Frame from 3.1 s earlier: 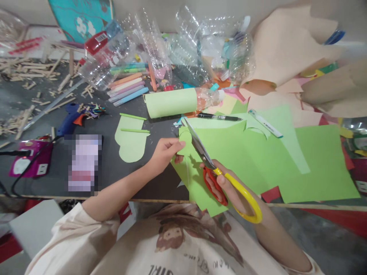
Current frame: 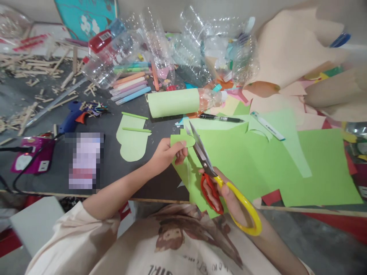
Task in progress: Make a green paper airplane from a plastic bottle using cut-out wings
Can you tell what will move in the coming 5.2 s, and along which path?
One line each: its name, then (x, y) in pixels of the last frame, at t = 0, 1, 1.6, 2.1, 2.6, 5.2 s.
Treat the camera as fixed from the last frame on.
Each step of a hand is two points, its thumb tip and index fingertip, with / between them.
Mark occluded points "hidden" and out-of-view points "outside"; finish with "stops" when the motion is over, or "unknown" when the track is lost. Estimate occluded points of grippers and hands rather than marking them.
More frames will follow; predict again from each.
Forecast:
scissors with red and yellow handles: (213, 175) (217, 179) (216, 180) (255, 154) (262, 149) hidden
large green paper sheet: (225, 159) (223, 159) (223, 160) (221, 169) (221, 169) (224, 146)
small rounded green paper wing cutout: (183, 141) (181, 139) (179, 137) (166, 124) (173, 129) hidden
left hand: (190, 142)/(185, 157) (187, 140)/(183, 154) (185, 140)/(181, 156) (171, 128)/(171, 134) (167, 132)/(165, 134) (181, 136)/(179, 115)
right hand: (219, 187)/(196, 174) (222, 193)/(202, 180) (219, 193)/(201, 180) (251, 163)/(252, 151) (265, 157)/(259, 144) unknown

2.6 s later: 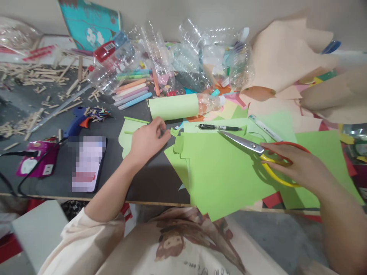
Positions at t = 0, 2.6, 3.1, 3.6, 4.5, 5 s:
scissors with red and yellow handles: (261, 151) hidden (212, 179) stops
large green paper sheet: (222, 172) (223, 149) (224, 151) (225, 151) (223, 155) (224, 155)
left hand: (168, 135)/(166, 137) (182, 139)/(179, 119) (184, 143)/(181, 119) (186, 144)/(180, 116) (189, 150)/(184, 118) (183, 146)/(184, 130)

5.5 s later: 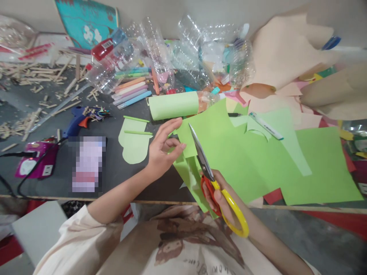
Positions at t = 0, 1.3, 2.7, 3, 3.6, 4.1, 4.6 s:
scissors with red and yellow handles: (212, 180) (210, 172) (248, 162) (253, 148) (256, 143) stops
black pen: hidden hidden (219, 114) (219, 114) (216, 119) (222, 144) (224, 140)
large green paper sheet: (226, 153) (230, 152) (232, 176) stops
small rectangular green paper piece: (187, 141) (190, 142) (196, 146) hidden hidden hidden hidden
left hand: (185, 144)/(182, 120) (188, 148)/(188, 126) (188, 150)/(198, 142) (183, 146)/(192, 138) (189, 156)/(192, 145) (179, 145)/(181, 137) (160, 137)/(163, 132)
right hand: (211, 191)/(198, 178) (211, 182)/(196, 171) (247, 171)/(244, 158) (264, 151)/(250, 144) (229, 118)/(226, 117) (224, 134)/(209, 139) (205, 133)/(202, 130)

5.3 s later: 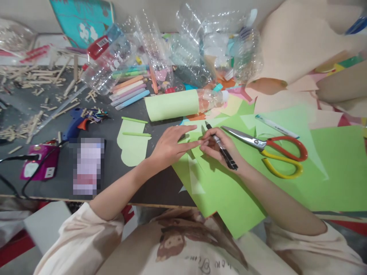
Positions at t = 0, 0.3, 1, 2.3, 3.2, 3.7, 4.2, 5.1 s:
black pen: (221, 146) (220, 145) (216, 150) (213, 151) (213, 151) (218, 146) (220, 151) (226, 132)
left hand: (189, 145)/(199, 145) (188, 146)/(192, 130) (194, 156)/(199, 138) (197, 156)/(196, 125) (195, 155)/(197, 127) (195, 155)/(196, 125) (193, 154)/(196, 131) (197, 169)/(200, 154)
right hand: (198, 148)/(205, 140) (202, 147)/(207, 140) (201, 152)/(203, 145) (200, 152)/(202, 147) (200, 153)/(201, 148) (202, 145)/(205, 143) (206, 146)/(208, 146) (208, 123)/(200, 134)

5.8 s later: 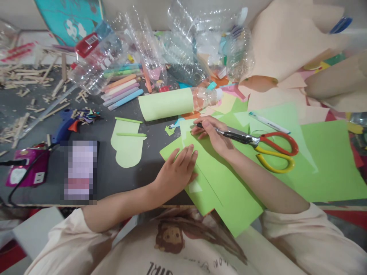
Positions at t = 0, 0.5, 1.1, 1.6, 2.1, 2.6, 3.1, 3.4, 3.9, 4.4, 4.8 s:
right hand: (201, 120)/(194, 124) (201, 120)/(193, 124) (201, 120)/(193, 124) (201, 120)/(193, 125) (190, 136)/(198, 143) (194, 133)/(201, 142) (194, 134)/(203, 143) (198, 131)/(207, 140) stops

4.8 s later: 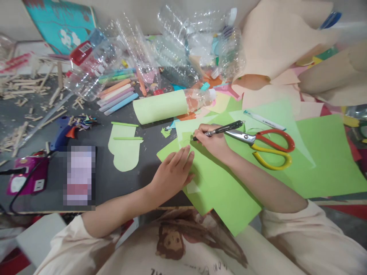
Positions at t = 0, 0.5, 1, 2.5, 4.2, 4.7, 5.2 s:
scissors with red and yellow handles: (252, 140) (252, 140) (252, 140) (252, 140) (203, 176) stops
black pen: (218, 131) (218, 129) (222, 128) (214, 150) (201, 148) stops
small rounded green paper wing cutout: (186, 138) (187, 138) (187, 138) (175, 133) (175, 140) stops
small rectangular green paper piece: hidden hidden hidden (177, 149) (177, 156) stops
left hand: (191, 171)/(193, 154) (192, 172)/(193, 154) (192, 172)/(193, 154) (180, 145)/(170, 153) (180, 148)/(173, 165) (179, 148)/(175, 165) (182, 147)/(177, 165)
right hand: (195, 132)/(205, 140) (196, 132)/(207, 140) (197, 129)/(201, 139) (200, 137)/(189, 131) (202, 183)/(192, 185) stops

